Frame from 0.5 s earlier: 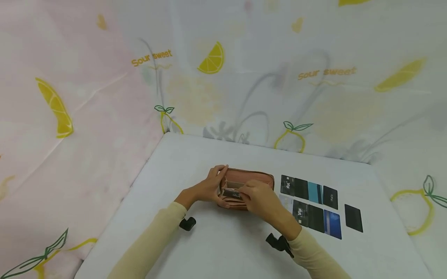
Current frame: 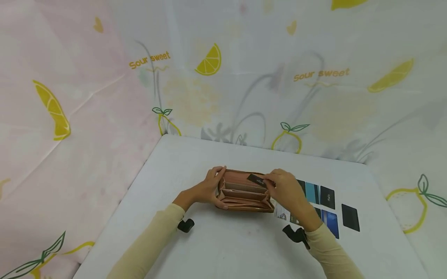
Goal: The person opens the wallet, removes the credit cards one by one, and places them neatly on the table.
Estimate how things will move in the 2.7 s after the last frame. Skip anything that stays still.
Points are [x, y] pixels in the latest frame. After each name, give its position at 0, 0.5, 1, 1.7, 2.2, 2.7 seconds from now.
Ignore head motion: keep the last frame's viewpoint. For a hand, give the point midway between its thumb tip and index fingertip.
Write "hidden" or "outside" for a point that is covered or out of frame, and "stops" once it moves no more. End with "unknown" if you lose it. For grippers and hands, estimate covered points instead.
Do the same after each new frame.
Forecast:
black VIP card: [257, 181] [296, 169] [300, 166] [297, 172] [305, 163] hidden
right hand: [261, 181] [298, 169] [303, 168] [298, 173] [309, 164] unknown

